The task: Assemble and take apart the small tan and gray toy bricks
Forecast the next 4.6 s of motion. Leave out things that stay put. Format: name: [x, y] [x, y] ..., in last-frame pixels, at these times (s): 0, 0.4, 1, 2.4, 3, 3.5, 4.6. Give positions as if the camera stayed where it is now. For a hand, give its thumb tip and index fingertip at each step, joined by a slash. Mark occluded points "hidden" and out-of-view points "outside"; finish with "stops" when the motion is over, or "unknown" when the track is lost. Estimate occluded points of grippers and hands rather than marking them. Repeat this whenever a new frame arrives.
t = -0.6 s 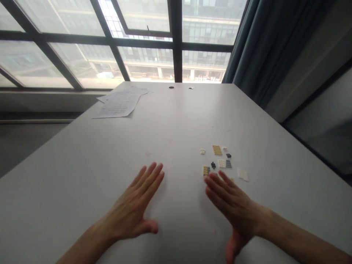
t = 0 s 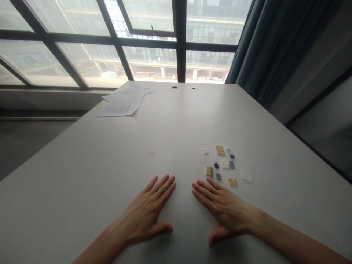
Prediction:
pile of small toy bricks: [224, 164] [224, 164] [220, 163] [151, 160] [136, 160] [141, 163] [141, 157]
left hand: [172, 231]/[178, 185] [180, 227]/[182, 182] [220, 188]/[215, 157] [151, 176]/[149, 152] [144, 182]/[144, 162] [145, 163]/[140, 146] [145, 163]/[140, 147]

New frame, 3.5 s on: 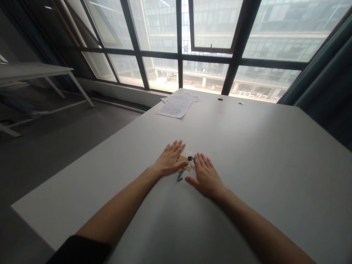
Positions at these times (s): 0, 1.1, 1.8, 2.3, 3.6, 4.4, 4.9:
pile of small toy bricks: [186, 163] [186, 157] [182, 153] [182, 153] [186, 154] [231, 171] [224, 167]
narrow gray brick: hidden hidden [190, 147] [190, 147] [191, 148] [231, 152] [226, 152]
left hand: [188, 164]/[185, 146] [187, 164]/[186, 147] [158, 147]/[159, 138] [209, 236]/[222, 190] [187, 165]/[187, 143] [232, 183]/[236, 161] [222, 179]/[218, 156]
right hand: [186, 176]/[195, 155] [183, 179]/[192, 157] [270, 174]/[252, 164] outside/[242, 209] [223, 212]/[219, 190] [230, 185]/[234, 160] [222, 176]/[223, 154]

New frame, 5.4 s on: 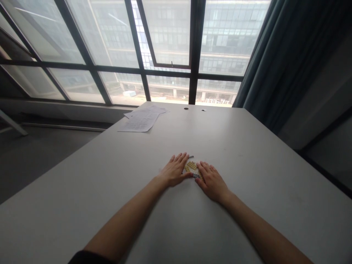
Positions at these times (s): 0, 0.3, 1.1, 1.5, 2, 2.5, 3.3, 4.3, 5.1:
narrow gray brick: [191, 157] [191, 157] [191, 157] [184, 179] [188, 193] stops
left hand: [194, 173]/[190, 155] [193, 165]/[192, 155] [189, 155]/[190, 157] [182, 177]/[182, 179] [185, 197]/[185, 199] [188, 201]/[188, 197] [186, 196]/[186, 194] [185, 198]/[189, 195] [185, 198]/[188, 198]
right hand: [197, 178]/[197, 163] [199, 177]/[198, 163] [199, 177]/[198, 165] [196, 184]/[194, 173] [191, 195]/[189, 205] [194, 193]/[193, 204] [196, 192]/[191, 196] [191, 194]/[186, 195] [193, 195]/[187, 188]

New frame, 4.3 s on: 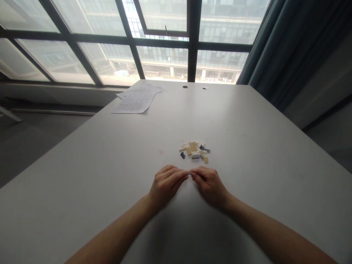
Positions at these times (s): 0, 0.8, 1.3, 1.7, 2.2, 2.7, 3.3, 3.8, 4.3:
right hand: [192, 174]/[187, 175] [194, 175]/[188, 169] [196, 174]/[190, 166] [196, 172]/[191, 168] [195, 173]/[192, 173] stops

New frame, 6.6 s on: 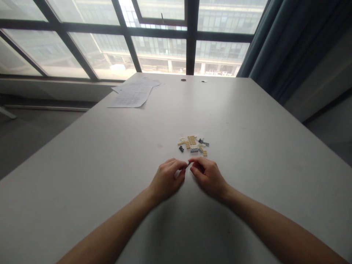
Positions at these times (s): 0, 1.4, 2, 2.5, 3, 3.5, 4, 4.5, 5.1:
left hand: [183, 170]/[188, 169] [186, 168]/[186, 168] [187, 169]/[186, 169] [185, 167]/[180, 170] [187, 169]/[183, 169] [185, 169]/[186, 167] stops
right hand: [193, 168]/[188, 163] [193, 164]/[191, 167] [194, 162]/[194, 169] [194, 164]/[192, 162] [193, 166]/[190, 166] [192, 167]/[189, 169] stops

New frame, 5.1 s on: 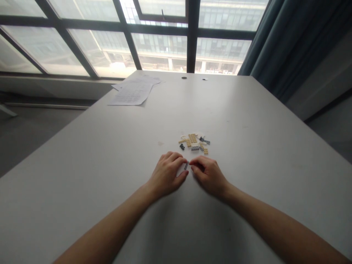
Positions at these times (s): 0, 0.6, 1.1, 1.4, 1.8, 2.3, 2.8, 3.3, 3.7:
small gray plate: [208, 142] [208, 142] [208, 142] [206, 141] [212, 143] [198, 171] [202, 175] [193, 177] [196, 177]
left hand: [186, 171]/[188, 164] [184, 168]/[186, 162] [184, 168]/[187, 159] [185, 168]/[187, 161] [183, 168]/[187, 160] [192, 170]/[194, 161] [196, 178]/[196, 179] [188, 168]/[188, 171] [192, 172]/[194, 169]
right hand: [193, 167]/[189, 167] [191, 170]/[187, 165] [208, 140]/[205, 136] [208, 140]/[206, 141] [214, 144]/[213, 144] [196, 172]/[197, 168] [199, 167]/[201, 165] [194, 176]/[194, 176] [193, 179]/[195, 171]

